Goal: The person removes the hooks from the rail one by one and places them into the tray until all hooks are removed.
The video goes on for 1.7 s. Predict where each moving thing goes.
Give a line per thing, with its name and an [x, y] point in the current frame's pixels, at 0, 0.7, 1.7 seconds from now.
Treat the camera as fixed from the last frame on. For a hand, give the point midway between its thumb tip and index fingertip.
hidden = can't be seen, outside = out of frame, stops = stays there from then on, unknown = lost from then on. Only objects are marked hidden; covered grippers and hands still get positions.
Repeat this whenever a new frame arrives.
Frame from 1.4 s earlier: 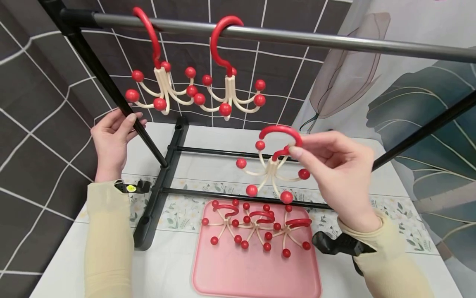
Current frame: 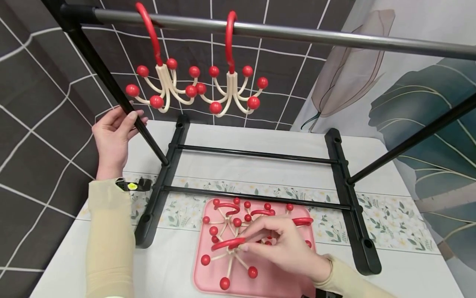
red and cream multi-prong hook: [231, 250] [224, 263] [223, 263]
right hand: [245, 246] [237, 260] [235, 260]

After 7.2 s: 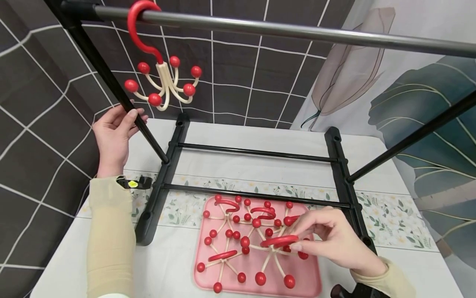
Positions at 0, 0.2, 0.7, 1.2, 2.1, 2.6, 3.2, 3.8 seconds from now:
red and cream multi-prong hook: [273, 248] [269, 252] [265, 259] [261, 262] [259, 260] [260, 262] [260, 266] [260, 266]
right hand: [296, 244] [291, 249] [282, 258] [278, 259] [278, 256] [276, 256] [288, 202] [277, 124]

